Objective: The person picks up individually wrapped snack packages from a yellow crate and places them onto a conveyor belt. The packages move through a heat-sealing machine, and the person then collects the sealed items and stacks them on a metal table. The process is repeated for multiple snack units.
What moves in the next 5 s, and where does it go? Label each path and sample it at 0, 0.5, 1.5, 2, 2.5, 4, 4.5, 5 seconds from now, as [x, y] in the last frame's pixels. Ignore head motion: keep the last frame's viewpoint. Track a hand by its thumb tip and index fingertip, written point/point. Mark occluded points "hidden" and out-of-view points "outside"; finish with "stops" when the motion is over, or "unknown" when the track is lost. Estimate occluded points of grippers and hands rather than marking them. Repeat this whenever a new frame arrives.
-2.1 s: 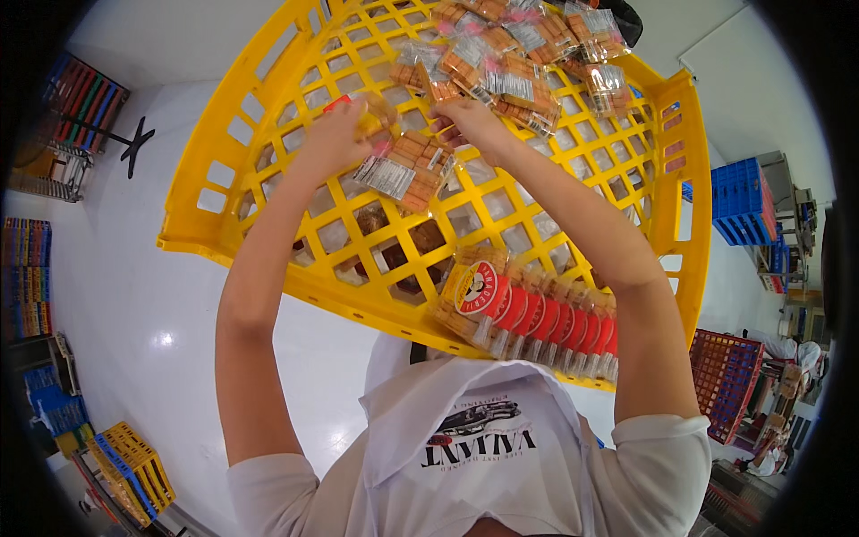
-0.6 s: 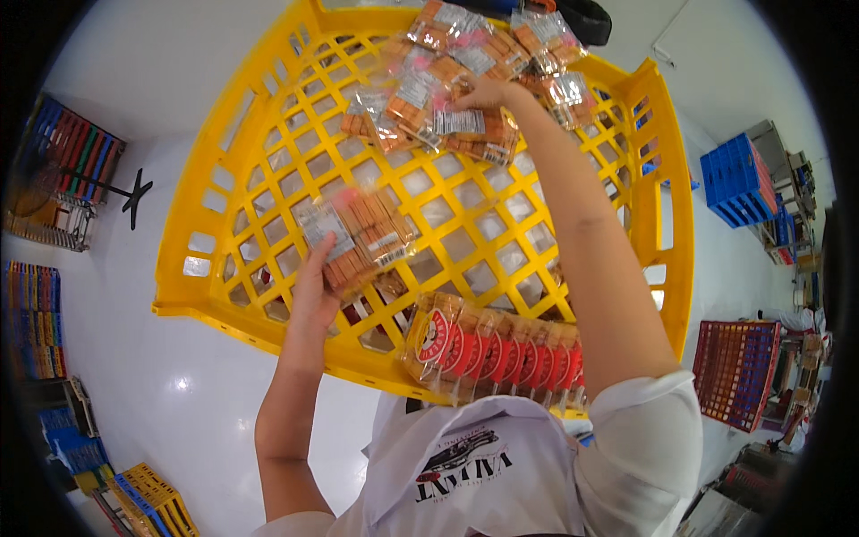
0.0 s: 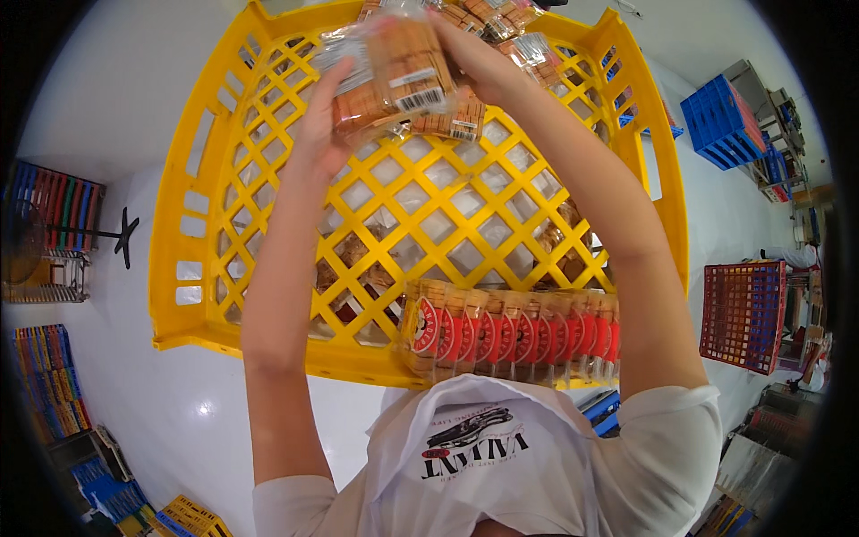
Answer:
bunch of wrapped biscuit packs: [389, 81] [472, 106] [398, 186] [290, 173] [237, 262] [365, 328] [357, 328] [357, 328]
left hand: [346, 59]/[377, 63] [465, 81]/[449, 93] [399, 230]/[354, 156] [232, 205]/[272, 159] [206, 320]/[210, 279] [339, 362]/[281, 317] [311, 238]/[302, 248] [323, 110]/[294, 99]
right hand: [426, 17]/[393, 36] [513, 80]/[473, 89] [428, 223]/[421, 132] [388, 55]/[394, 52] [409, 84]/[421, 87] [344, 249]/[338, 291] [359, 224]/[358, 228] [353, 125]/[362, 116]

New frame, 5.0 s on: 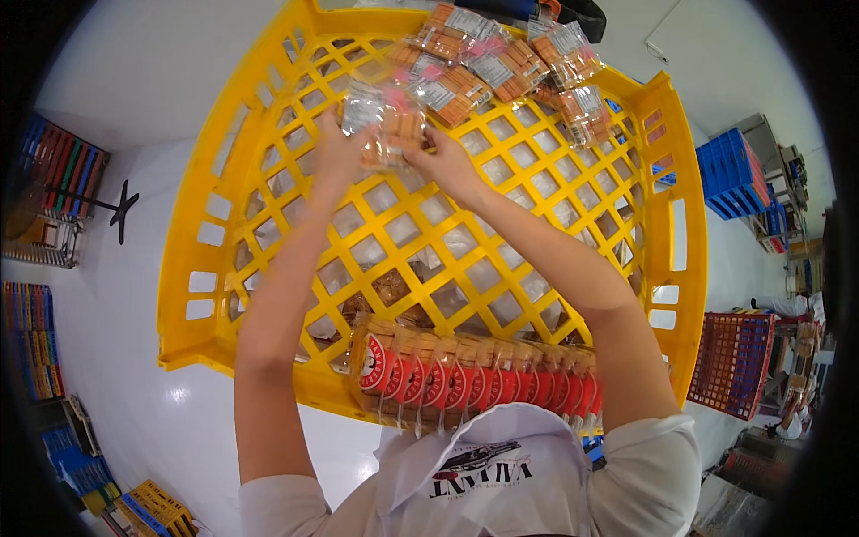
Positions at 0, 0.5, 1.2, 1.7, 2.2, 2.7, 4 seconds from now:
bunch of wrapped biscuit packs: [383, 124] [395, 129] [430, 83] [432, 71] [337, 119] [440, 130] [310, 329]
wrapped biscuit pack: [585, 114] [585, 114] [581, 104] [489, 162] [474, 174] [468, 189] hidden
left hand: [372, 126]/[339, 106] [402, 133]/[380, 127] [446, 83]/[435, 89] [438, 72]/[396, 72] [299, 121]/[319, 118] [408, 120]/[419, 123] [267, 347]/[252, 310]
right hand: [405, 149]/[412, 139] [439, 115]/[463, 95] [567, 116]/[597, 101] [481, 192]/[499, 146] [504, 63]/[522, 44] [506, 141]/[489, 155] [317, 285]/[297, 263]

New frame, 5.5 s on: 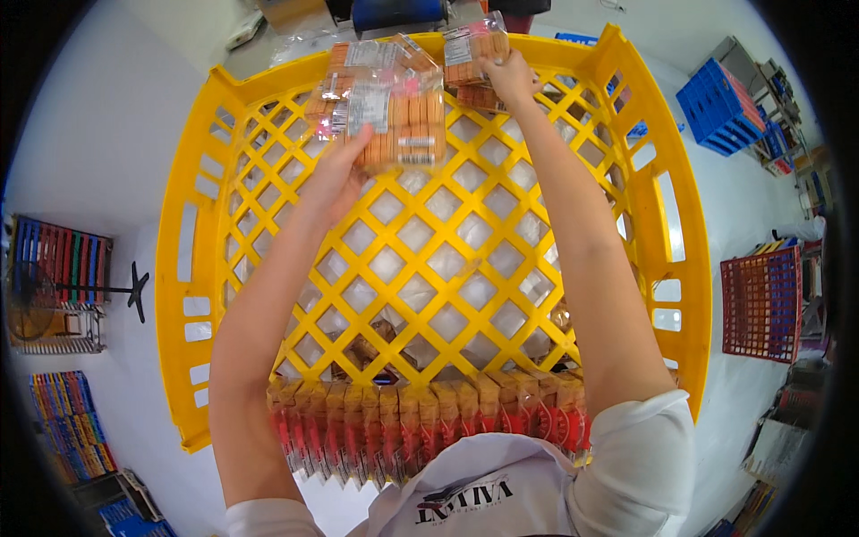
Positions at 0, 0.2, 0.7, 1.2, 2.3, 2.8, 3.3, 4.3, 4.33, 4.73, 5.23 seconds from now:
bunch of wrapped biscuit packs: [391, 124] [448, 72] [473, 104] [368, 132] [230, 232] [169, 419] [210, 411] [648, 485] [648, 485] hidden hidden
left hand: [371, 127]/[380, 122] [427, 67]/[436, 66] [479, 127]/[464, 99] [361, 153]/[357, 135] [188, 274]/[215, 245] [152, 428]/[152, 384] [257, 408]/[185, 417] outside outside/[625, 527] [696, 486]/[700, 474] [758, 350]/[756, 343]
right hand: [478, 57]/[506, 55] [513, 69]/[530, 83] [508, 97]/[510, 74] [436, 76]/[418, 101] [401, 60]/[391, 41] [186, 238]/[203, 216] [171, 353]/[187, 363] [598, 506]/[583, 486] [591, 508]/[577, 490] [609, 482]/[601, 468] [647, 443]/[646, 441]

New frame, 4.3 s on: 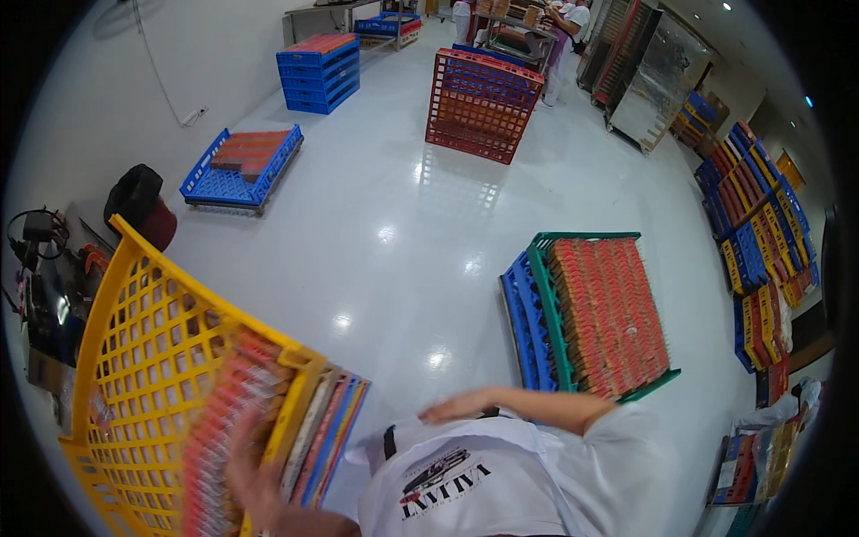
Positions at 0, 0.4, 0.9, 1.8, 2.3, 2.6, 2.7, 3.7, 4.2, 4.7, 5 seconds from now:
clear biscuit pack with nutrition label: hidden hidden hidden hidden hidden hidden hidden [50, 229] [38, 199] [38, 239] [39, 241]
left hand: [274, 464]/[259, 420] [475, 264]/[477, 251] [398, 145]/[403, 144] [318, 295]/[322, 301] [195, 222]/[199, 228] [166, 218]/[171, 226] [144, 210]/[147, 220] [51, 226]/[44, 231] [43, 204]/[35, 210] [39, 231]/[38, 239] [33, 228]/[32, 232]
right hand: [423, 408]/[410, 410] [462, 361]/[451, 363] [507, 284]/[509, 285] [258, 151]/[253, 155] [243, 163]/[248, 167] [167, 173]/[169, 177] [133, 185]/[132, 191] [59, 230]/[55, 232] [32, 212]/[32, 215] [32, 227]/[32, 233] [31, 226]/[30, 231]

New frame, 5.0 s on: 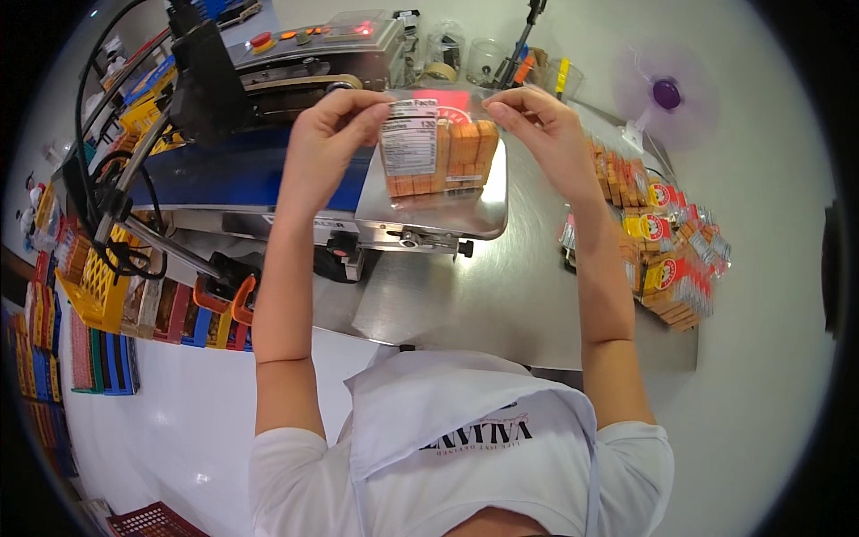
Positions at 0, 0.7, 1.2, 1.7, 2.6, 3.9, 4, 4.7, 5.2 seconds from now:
clear biscuit pack with nutrition label: [438, 148] [423, 141] [419, 143] [361, 141] [266, 142] stops
clear biscuit pack with nutrition label: hidden hidden hidden [593, 225] [622, 249] [441, 133] [437, 147] [417, 140] [390, 140]
left hand: [387, 110]/[391, 106] [395, 105]/[401, 104] [380, 126]/[392, 112] [379, 173]/[380, 143] [385, 178]/[391, 143] [395, 107]/[397, 94] [393, 106]/[393, 89] [388, 108]/[398, 105] [374, 137]/[387, 122]
right hand: [497, 109]/[494, 107] [463, 110]/[451, 111] [427, 111]/[420, 108] [398, 99]/[389, 94] [613, 276]/[620, 265] [507, 107]/[499, 109] [496, 108]/[489, 107] [449, 109]/[439, 109] [406, 111]/[400, 109]

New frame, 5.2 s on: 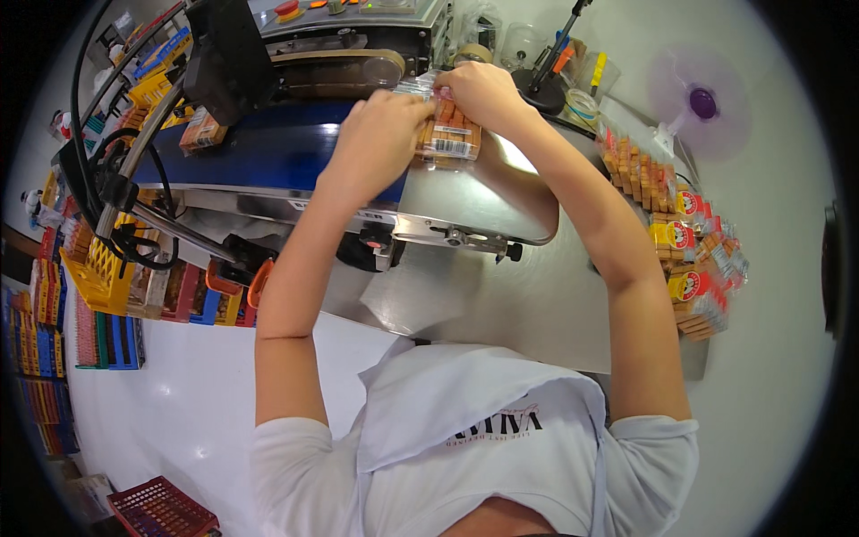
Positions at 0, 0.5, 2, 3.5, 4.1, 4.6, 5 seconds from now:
clear biscuit pack with nutrition label: [443, 128] [398, 121] [240, 143] stops
clear biscuit pack with nutrition label: hidden hidden [655, 231] [510, 131] [509, 140] [501, 160] [467, 126]
left hand: [416, 119]/[429, 102] [401, 147]/[407, 125] [560, 239]/[571, 206] [496, 110]/[498, 103] [468, 89]/[468, 89] [454, 94]/[456, 72] [442, 86]/[448, 85]
right hand: [448, 92]/[440, 89] [434, 78]/[424, 76] [676, 214]/[671, 219] [552, 105]/[540, 92] [578, 102]/[563, 97] [555, 110]/[548, 109] [511, 102]/[498, 100]

